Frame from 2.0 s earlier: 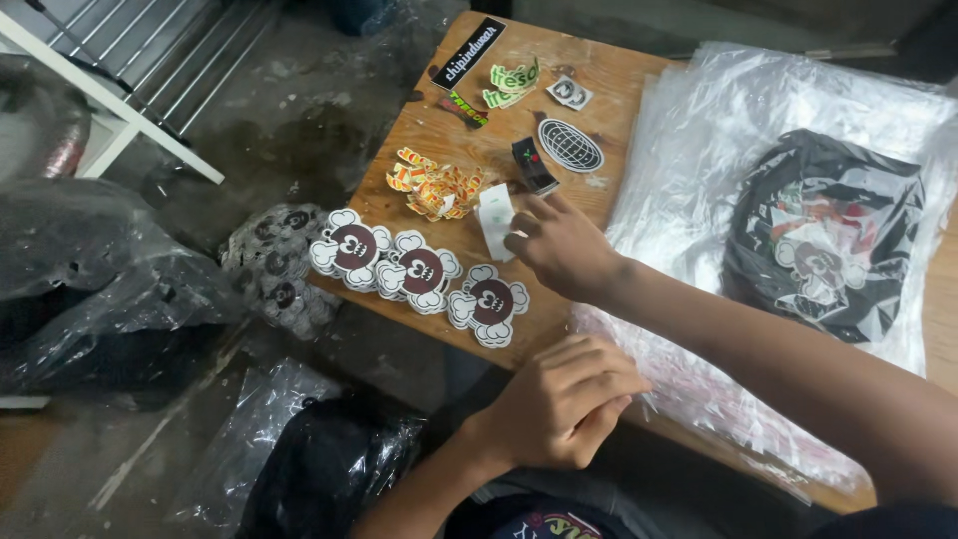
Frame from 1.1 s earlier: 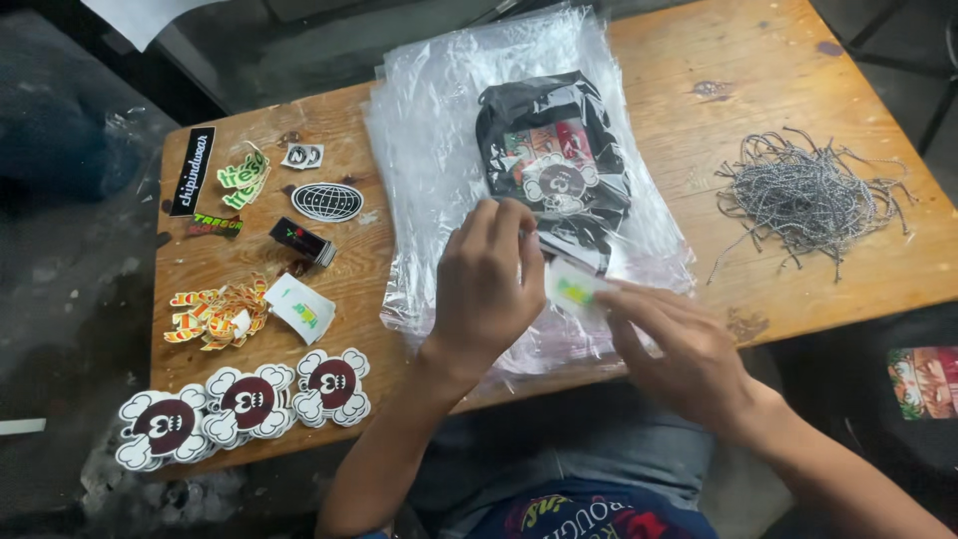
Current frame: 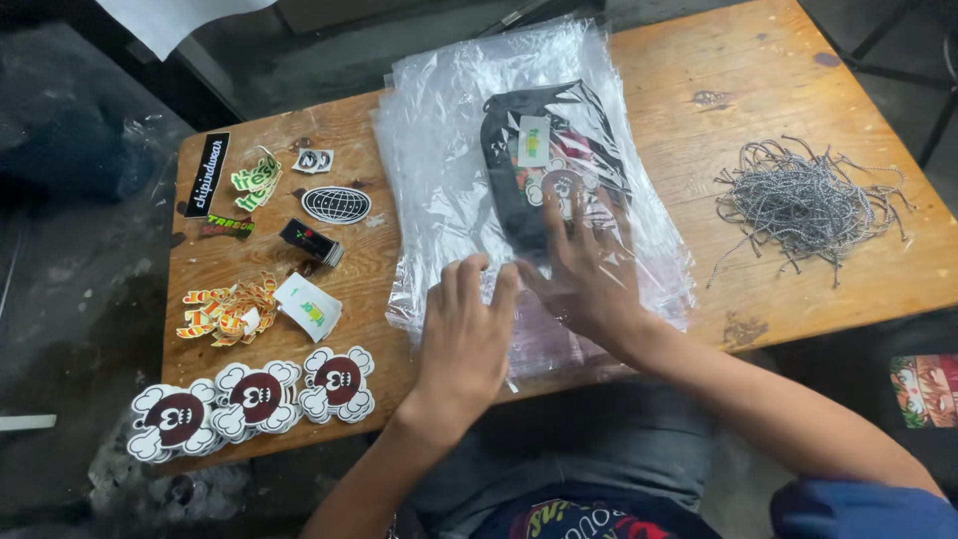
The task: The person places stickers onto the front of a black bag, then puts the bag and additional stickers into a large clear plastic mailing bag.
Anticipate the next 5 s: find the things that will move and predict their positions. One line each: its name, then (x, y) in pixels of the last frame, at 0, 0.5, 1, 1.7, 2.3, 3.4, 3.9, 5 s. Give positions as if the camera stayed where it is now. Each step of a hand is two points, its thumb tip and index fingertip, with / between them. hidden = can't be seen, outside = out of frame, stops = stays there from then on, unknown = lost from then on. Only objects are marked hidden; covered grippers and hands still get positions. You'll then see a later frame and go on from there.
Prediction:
black pouch with anime print: (554, 165) (554, 165) (554, 165) (554, 165) (554, 165) (548, 174) (545, 172) (493, 351)
clear plastic mailing bag: (531, 195) (517, 187) (519, 189) (522, 188) (516, 194) (510, 150) (507, 148) (454, 351)
left hand: (477, 330)/(509, 280) (461, 328)/(467, 297) (458, 333)/(484, 286) (445, 350)/(490, 310) (449, 337)/(477, 311) (429, 236)/(426, 226) (499, 267)/(528, 217) (387, 348)/(365, 306)
right hand: (513, 262)/(552, 190) (597, 347)/(613, 275) (574, 313)/(567, 270) (649, 333)/(626, 315) (660, 281)/(616, 265) (622, 186)/(634, 207) (619, 183)/(630, 211) (610, 334)/(579, 287)

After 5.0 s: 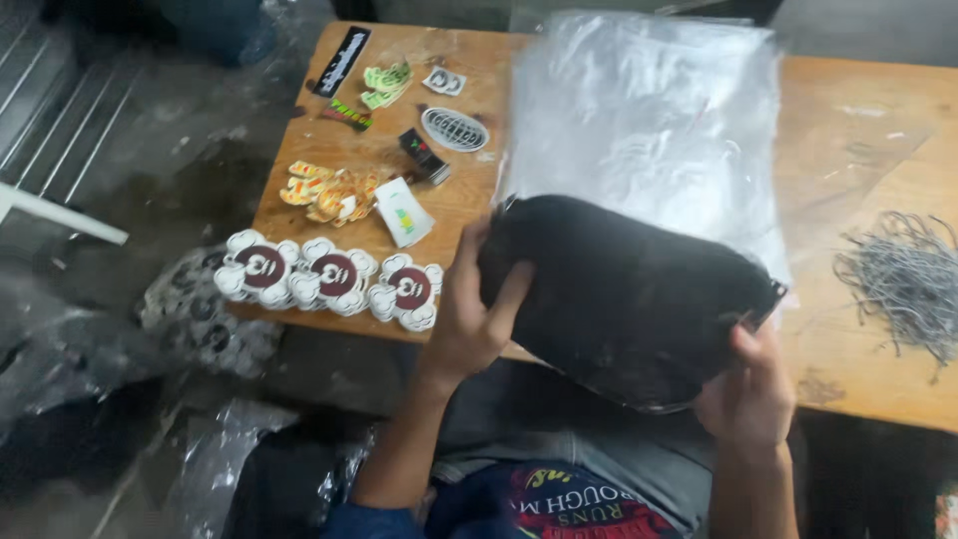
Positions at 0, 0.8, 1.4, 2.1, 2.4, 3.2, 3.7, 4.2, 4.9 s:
black pouch with anime print: (626, 299) outside (247, 533) (244, 483) stops
clear plastic mailing bag: (644, 269) outside outside (187, 456) stops
black pouch with anime print: hidden hidden hidden hidden outside outside (858, 319) (633, 182) (653, 185)
left hand: (523, 261)/(510, 216) outside outside (470, 382)/(474, 385) (702, 386)/(705, 379) (741, 470)/(729, 468) (794, 397)/(789, 340) (595, 200)/(562, 163) (682, 297)/(692, 286)
right hand: (733, 329)/(710, 275) (273, 477)/(279, 459) (268, 453)/(267, 434) (539, 400)/(534, 396) (808, 452)/(809, 459) outside (794, 439)/(801, 434) (699, 213)/(717, 188) (857, 265)/(843, 255)

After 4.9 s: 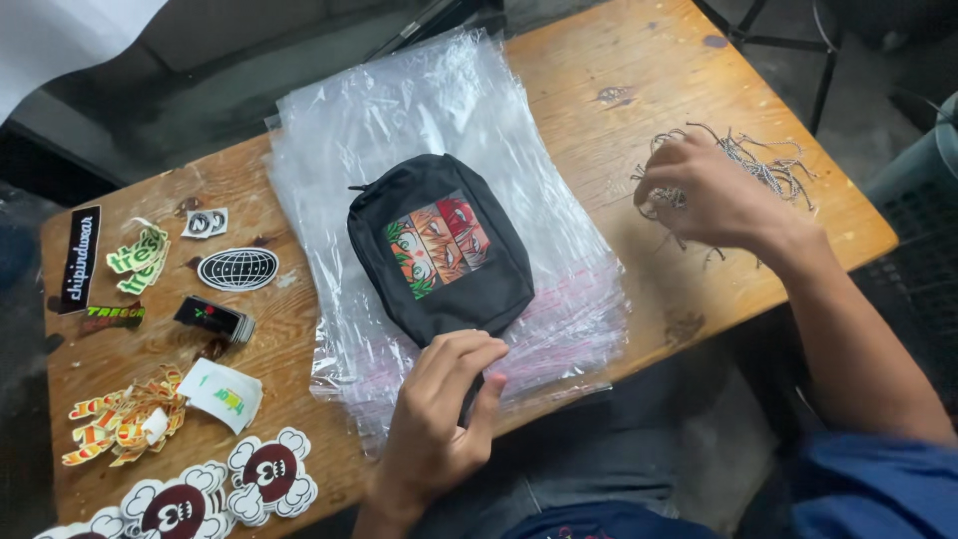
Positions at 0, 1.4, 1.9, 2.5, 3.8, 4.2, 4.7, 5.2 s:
skull and crossbones hang tag: (271, 473) (247, 486) (251, 384) (374, 233) (401, 256) (427, 253) (457, 274) (480, 312)
short braided string: (659, 195) hidden (362, 390) (476, 231) (418, 237) (451, 212) (485, 244) (496, 275)
left hand: (499, 374)/(505, 353) outside (220, 465)/(114, 462) (380, 233)/(391, 232) (404, 263)/(411, 245) (418, 269)/(430, 242) (435, 341)/(433, 317) (458, 373)/(439, 369)
right hand: (650, 213)/(638, 208) (271, 503)/(277, 441) (286, 363)/(297, 345) (445, 188)/(421, 146) (433, 248)/(412, 241) (455, 215)/(446, 210) (489, 286)/(478, 287) (495, 353)/(486, 361)

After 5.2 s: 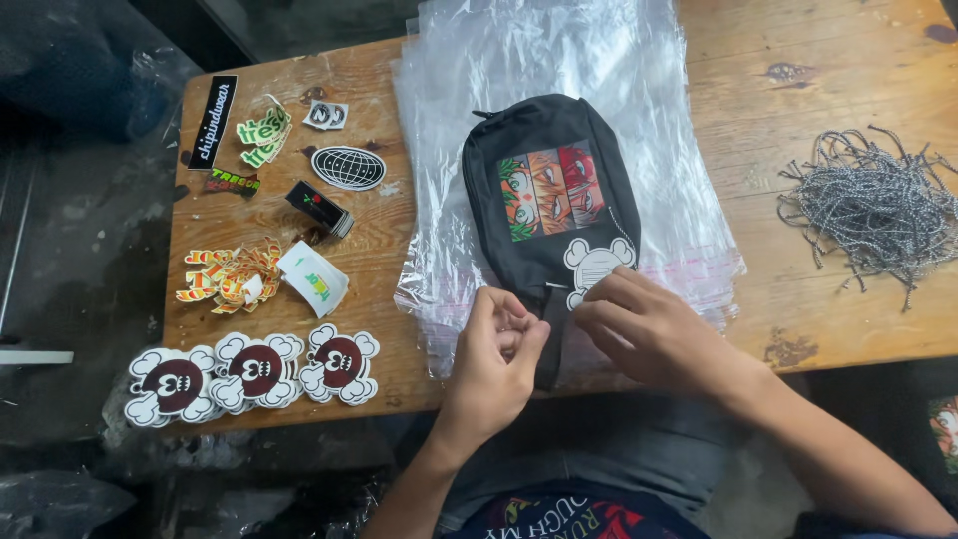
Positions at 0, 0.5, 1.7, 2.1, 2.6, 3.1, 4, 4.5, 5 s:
skull and crossbones hang tag: (599, 271) (609, 290) (572, 357) stops
short braided string: (611, 240) (579, 323) (611, 324) (629, 331) (678, 381) (632, 251) (581, 300) (547, 281) (560, 276)
left hand: (542, 326)/(522, 317) (544, 328)/(550, 308) (524, 318)/(524, 328) (526, 310)/(524, 317) (566, 341)/(563, 333) (561, 317)/(562, 316) (556, 317)/(569, 318) (545, 309)/(558, 310) (545, 293)/(556, 295)
right hand: (585, 319)/(575, 323) (575, 333)/(581, 327) (651, 329)/(651, 329) (685, 337)/(688, 337) (668, 365)/(663, 370) (642, 247)/(624, 244) (594, 309)/(587, 302) (572, 274)/(566, 279) (582, 276)/(568, 257)

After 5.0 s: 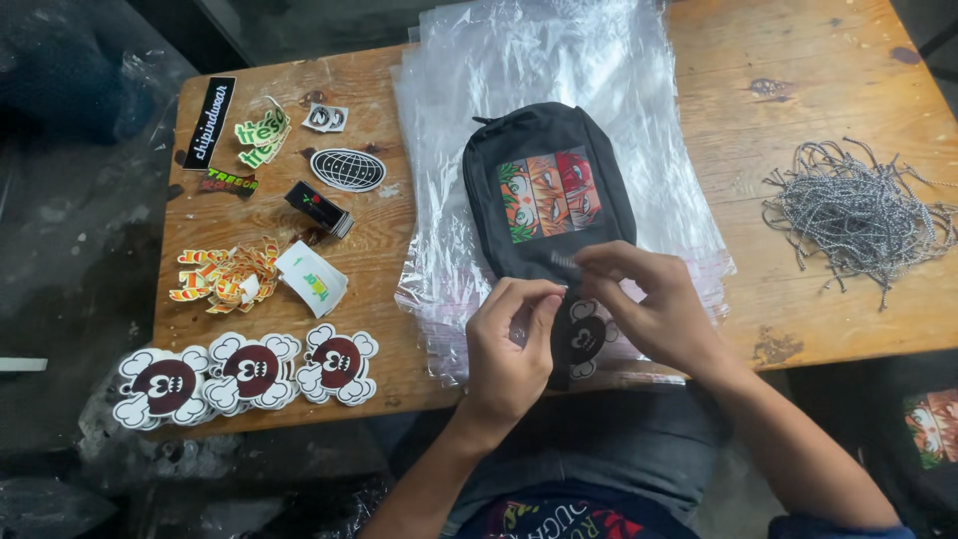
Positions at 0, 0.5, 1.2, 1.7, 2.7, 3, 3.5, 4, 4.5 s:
short braided string: (564, 273) (565, 287) (565, 289) (559, 298) (562, 302) (563, 300) (569, 295) (569, 307) (573, 312)
left hand: (551, 288)/(561, 290) (563, 294)/(564, 292) (563, 290)/(536, 293) (564, 292)/(532, 299) (555, 306)/(561, 310) (552, 303)/(562, 304) (566, 299)/(579, 287) (555, 306)/(561, 311) (564, 313)/(570, 311)
right hand: (585, 273)/(571, 255) (576, 274)/(566, 272) (574, 285)/(565, 278) (564, 299)/(556, 295) (567, 308)/(575, 309) (569, 297)/(580, 294) (573, 293)/(571, 290) (577, 295)/(579, 302) (572, 318)/(576, 327)

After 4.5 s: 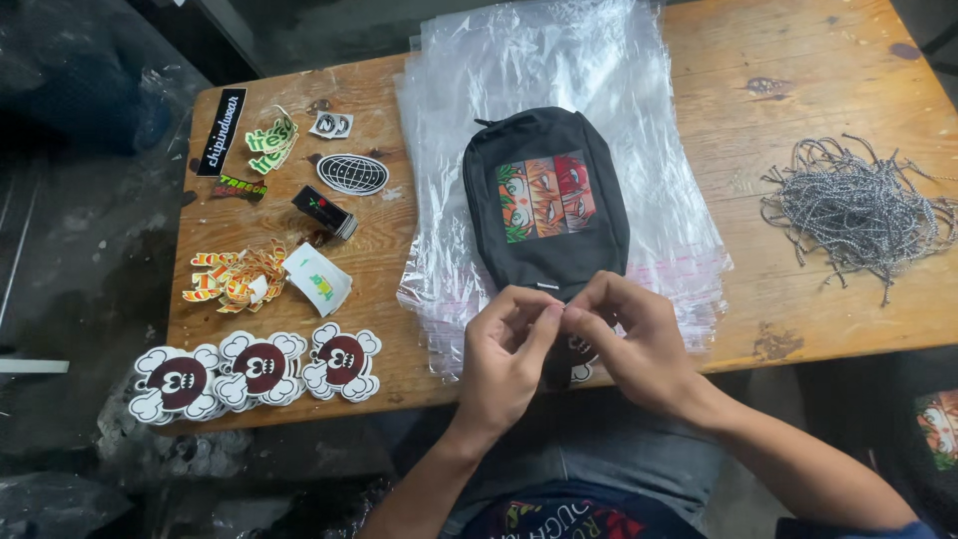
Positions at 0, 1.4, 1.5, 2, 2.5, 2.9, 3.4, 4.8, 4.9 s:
black pouch with anime print: (546, 204) (546, 204) (546, 204) (546, 204) (546, 204) (546, 204) (546, 204) (644, 216) (666, 229)
skull and crossbones hang tag: (579, 352) (579, 352) (579, 352) (579, 352) (579, 352) (579, 352) (577, 344) (638, 225) (663, 250)
short braided string: (564, 307) (556, 309) (557, 311) (560, 306) (568, 308) (567, 296) (551, 286) (649, 298) (663, 322)
left hand: (556, 308)/(562, 306) (554, 313)/(556, 323) (557, 313)/(559, 323) (552, 304)/(558, 319) (559, 304)/(569, 315) (550, 296)/(556, 307) (524, 296)/(533, 308) (587, 249)/(587, 230) (612, 272)/(612, 246)
right hand: (565, 313)/(569, 322) (566, 317)/(572, 333) (569, 310)/(573, 326) (566, 310)/(560, 310) (575, 300)/(570, 305) (585, 287)/(581, 293) (581, 347)/(608, 317) (734, 290)/(717, 246) (711, 325)/(696, 283)

